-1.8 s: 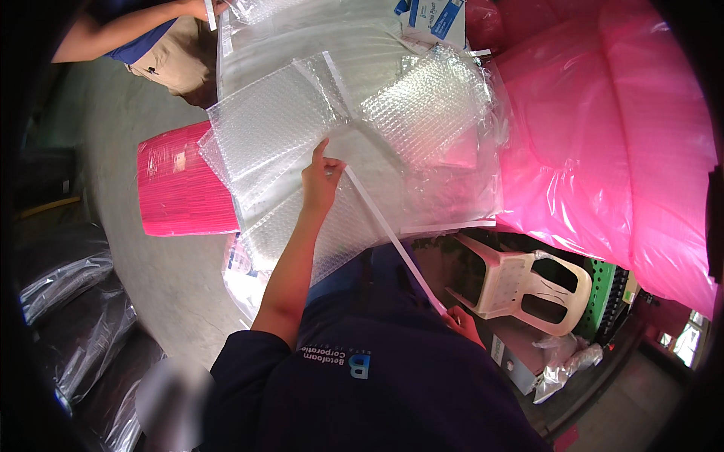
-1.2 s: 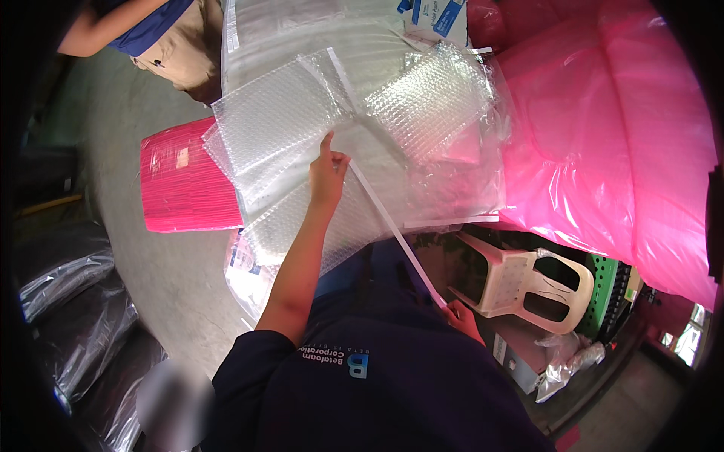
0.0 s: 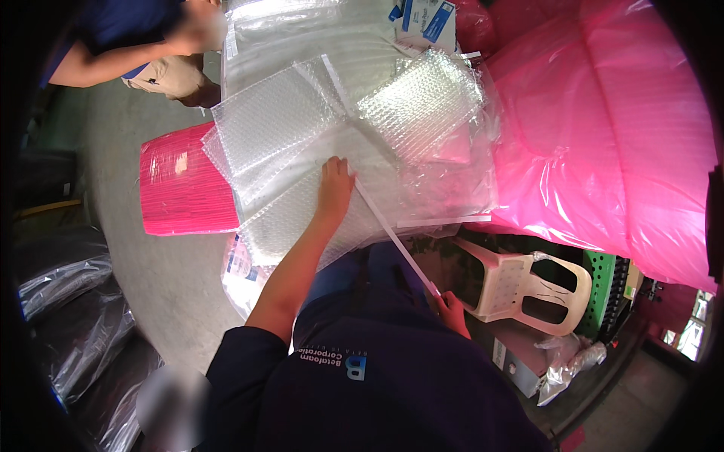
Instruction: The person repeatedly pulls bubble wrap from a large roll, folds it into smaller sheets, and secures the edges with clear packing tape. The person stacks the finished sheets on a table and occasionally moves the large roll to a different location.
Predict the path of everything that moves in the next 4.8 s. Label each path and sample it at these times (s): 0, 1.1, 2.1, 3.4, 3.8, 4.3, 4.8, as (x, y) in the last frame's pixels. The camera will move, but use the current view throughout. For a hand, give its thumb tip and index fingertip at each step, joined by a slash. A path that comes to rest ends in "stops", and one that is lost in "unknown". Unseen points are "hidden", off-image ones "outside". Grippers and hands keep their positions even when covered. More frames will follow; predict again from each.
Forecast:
roll of white tape: (441, 303) (452, 191) (461, 195) (461, 195) (461, 195) (455, 199) (471, 219)
clear bubble wrap pouch: (311, 220) (304, 218) (310, 217) (276, 116) stops
clear bubble wrap pouch: (421, 105) (421, 105) (421, 105) (343, 201) (327, 204) (327, 200) (319, 209)
left hand: (358, 180)/(344, 158) (370, 207)/(370, 203) (314, 228)/(275, 206) (287, 207)/(280, 190) (383, 227)/(382, 204) (376, 219)/(371, 200) (370, 230)/(371, 224)
right hand: (436, 297)/(441, 302) (444, 164)/(451, 150) (393, 205)/(386, 196) (386, 224)/(376, 210) (395, 211)/(395, 188) (448, 190)/(443, 171) (480, 220)/(471, 213)

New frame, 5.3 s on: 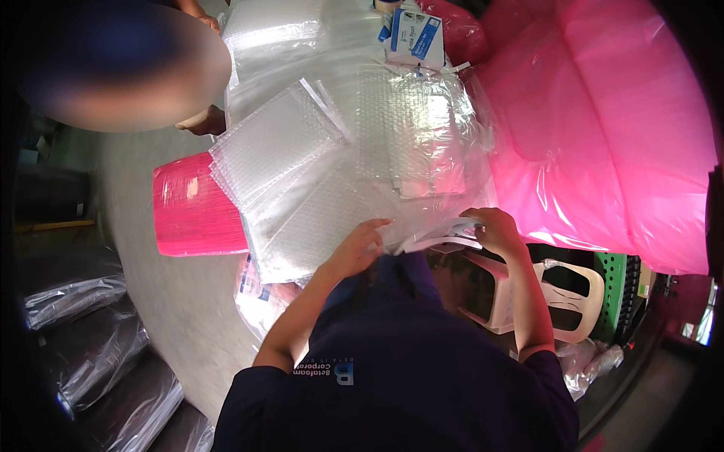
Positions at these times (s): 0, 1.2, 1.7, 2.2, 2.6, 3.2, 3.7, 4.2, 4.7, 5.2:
roll of white tape: (468, 225) (474, 286) (457, 303) (423, 289) (426, 300) (407, 286) (391, 281) stops
clear bubble wrap pouch: (321, 226) (318, 224) (303, 244) stops
left hand: (380, 248)/(382, 246) (392, 262)/(393, 255) (327, 240)/(331, 233) (307, 255)/(307, 247) (319, 237)/(319, 237) (328, 194)/(323, 181) (326, 183)/(320, 172) stops
right hand: (479, 229)/(467, 217) (482, 295)/(477, 289) (452, 310)/(449, 287) (418, 294)/(417, 279) (423, 306)/(424, 290) (406, 302)/(398, 270) (391, 297)/(382, 267) (392, 294)/(385, 266) stops

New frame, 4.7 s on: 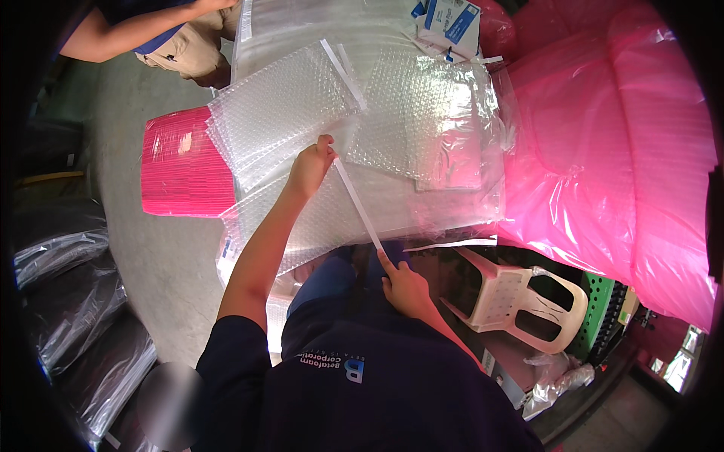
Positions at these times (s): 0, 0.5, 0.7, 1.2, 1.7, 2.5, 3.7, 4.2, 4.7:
roll of white tape: (389, 267) (389, 264) (390, 264) (392, 263) (411, 233) (421, 231) stops
clear bubble wrap pouch: (297, 217) (297, 217) (298, 216) (291, 229) (286, 234) (283, 235) (273, 238) (289, 91) (296, 104)
left hand: (334, 155)/(329, 142) (334, 155)/(329, 142) (334, 157)/(329, 145) (349, 218)/(352, 207) (341, 193)/(339, 190) (347, 200)/(339, 188) (343, 246)/(323, 211) (317, 67)/(318, 34) (403, 177)/(421, 136)
right hand: (386, 281)/(382, 250) (388, 280)/(383, 249) (388, 280)/(383, 249) (389, 271)/(383, 245) (398, 208)/(400, 190) (355, 201)/(357, 199) (361, 212)/(350, 204) (356, 201)/(351, 199) (358, 198)/(349, 191)

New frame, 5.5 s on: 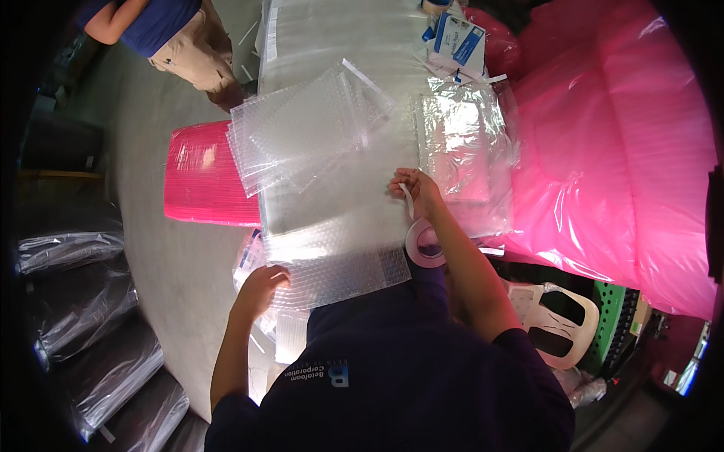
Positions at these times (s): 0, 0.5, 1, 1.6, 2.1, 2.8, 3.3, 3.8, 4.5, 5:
roll of white tape: (428, 242) (428, 240) (427, 246) (507, 238) (478, 265) (431, 261) (428, 258) stops
clear bubble wrap pouch: (337, 269) (336, 218) (336, 210) (333, 221) (338, 220) (338, 220) (338, 220) (338, 220) (338, 220) (345, 219)
left hand: (274, 286)/(285, 283) (363, 229)/(353, 219) (405, 208)/(396, 191) (389, 240)/(383, 211) (421, 209)/(424, 207) (381, 169)/(375, 154) stops
right hand: (411, 174)/(398, 170) (430, 162)/(417, 161) (436, 233)/(435, 215) (512, 251)/(515, 238) (476, 271)/(480, 255) (427, 275)/(425, 255) (424, 270)/(422, 253) (425, 267)/(421, 253) stops

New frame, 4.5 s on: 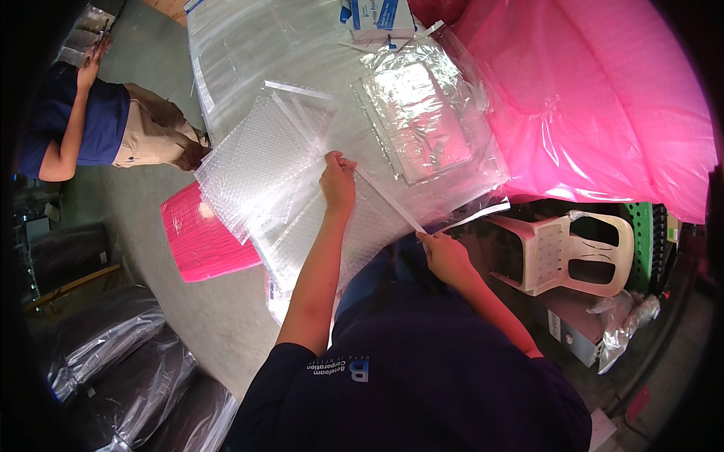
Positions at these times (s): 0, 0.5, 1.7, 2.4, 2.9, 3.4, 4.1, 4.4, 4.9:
roll of white tape: (428, 238) (429, 236) (433, 221) (436, 221) (431, 220) (431, 199) (432, 193) stops
clear bubble wrap pouch: (335, 231) (337, 228) (323, 234) (326, 232) (327, 233) (322, 232) stops
left hand: (349, 164)/(340, 155) (353, 165)/(342, 154) (395, 204)/(375, 186) (400, 195)/(363, 173) (404, 202)/(363, 173) (384, 206)/(376, 188) (377, 197)/(375, 190) stops
right hand: (427, 247)/(420, 235) (427, 245)/(420, 232) (412, 215)/(405, 204) (411, 221)/(409, 203) (405, 218)/(401, 199) (411, 182)/(411, 165) (390, 190)/(389, 189) (386, 194)/(383, 191) (387, 185)/(384, 183)

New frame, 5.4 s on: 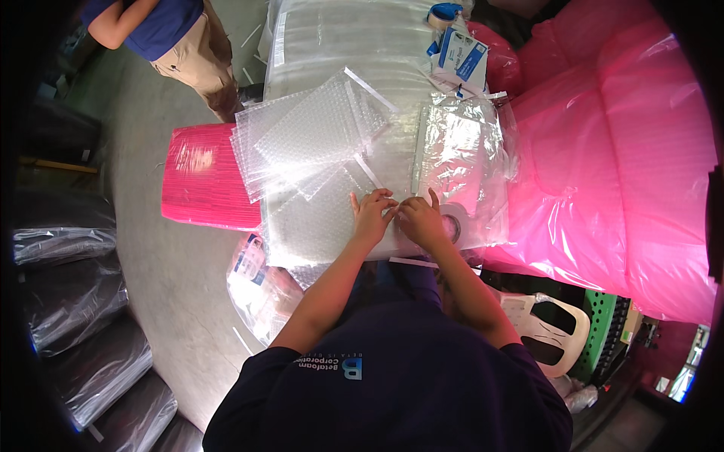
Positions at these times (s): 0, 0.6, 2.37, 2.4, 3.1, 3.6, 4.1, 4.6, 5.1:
roll of white tape: (448, 226) (448, 226) (448, 226) (448, 226) (448, 226) (481, 209) (508, 189) (582, 265) (460, 166)
clear bubble wrap pouch: (333, 221) (332, 222) (322, 132) (308, 134) (316, 137) stops
left hand: (396, 210)/(396, 206) (396, 211)/(396, 205) (372, 151)/(378, 129) (373, 155)/(378, 134) (421, 227)/(427, 209) (446, 216)/(432, 190) (441, 165)/(447, 152) (471, 183)/(444, 156) (473, 247)/(467, 223)
right hand: (402, 217)/(402, 211) (399, 213)/(402, 214) (401, 207)/(395, 204) (402, 208)/(395, 205) (401, 236)/(408, 204) (491, 202)/(494, 185) (522, 197)/(514, 178) (580, 270)/(581, 245) (466, 161)/(463, 148)

